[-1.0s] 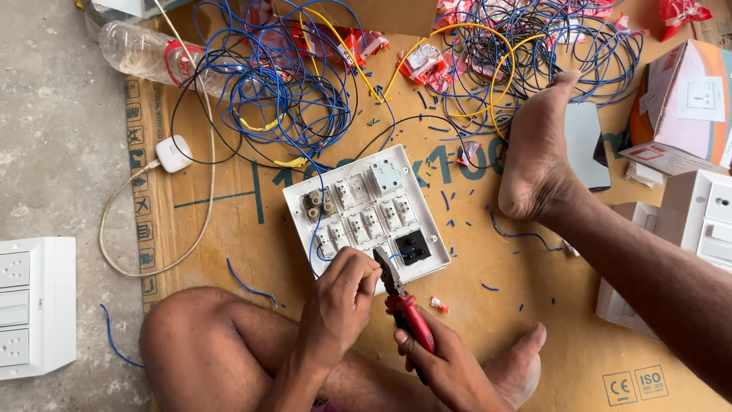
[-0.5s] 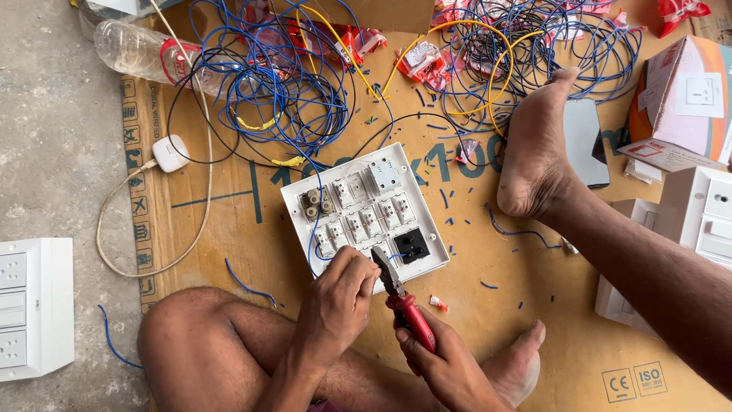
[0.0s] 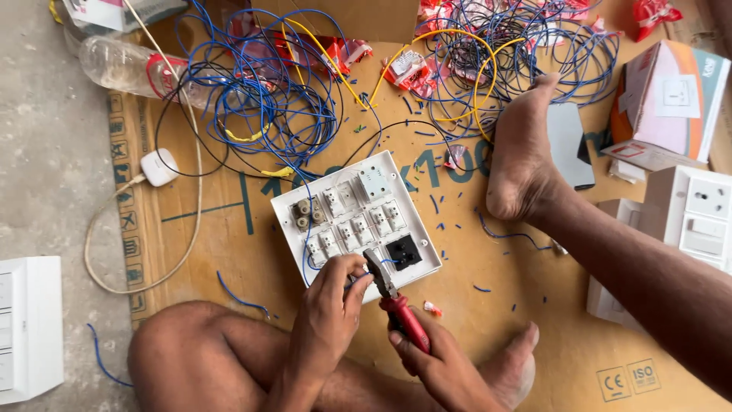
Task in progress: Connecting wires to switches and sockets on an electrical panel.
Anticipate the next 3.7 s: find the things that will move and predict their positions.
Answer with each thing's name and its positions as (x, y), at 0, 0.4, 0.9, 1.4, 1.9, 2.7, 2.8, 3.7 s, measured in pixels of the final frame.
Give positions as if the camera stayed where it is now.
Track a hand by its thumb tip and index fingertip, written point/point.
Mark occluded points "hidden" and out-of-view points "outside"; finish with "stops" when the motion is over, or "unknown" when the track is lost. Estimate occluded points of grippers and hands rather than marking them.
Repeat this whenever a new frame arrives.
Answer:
red-handled pliers: (396, 306) (397, 300) (404, 299) (431, 299) (445, 272) (443, 267) (441, 268) (435, 261)
blue panel wire: (355, 276) (347, 259) (354, 261) (372, 260) (375, 262) (343, 256) stops
left hand: (366, 277)/(360, 266) (368, 276)/(363, 272) (344, 259)/(342, 274) (358, 263)/(371, 254) (402, 254)/(403, 248) (415, 246)/(411, 249) (414, 247)/(410, 249) (405, 237)/(404, 246)
right hand: (390, 336)/(381, 308) (393, 332)/(395, 301) (410, 333)/(410, 306) (418, 344)/(413, 306) (444, 304)/(451, 269) (455, 298)/(451, 256) (454, 300)/(451, 257) (445, 294)/(451, 264)

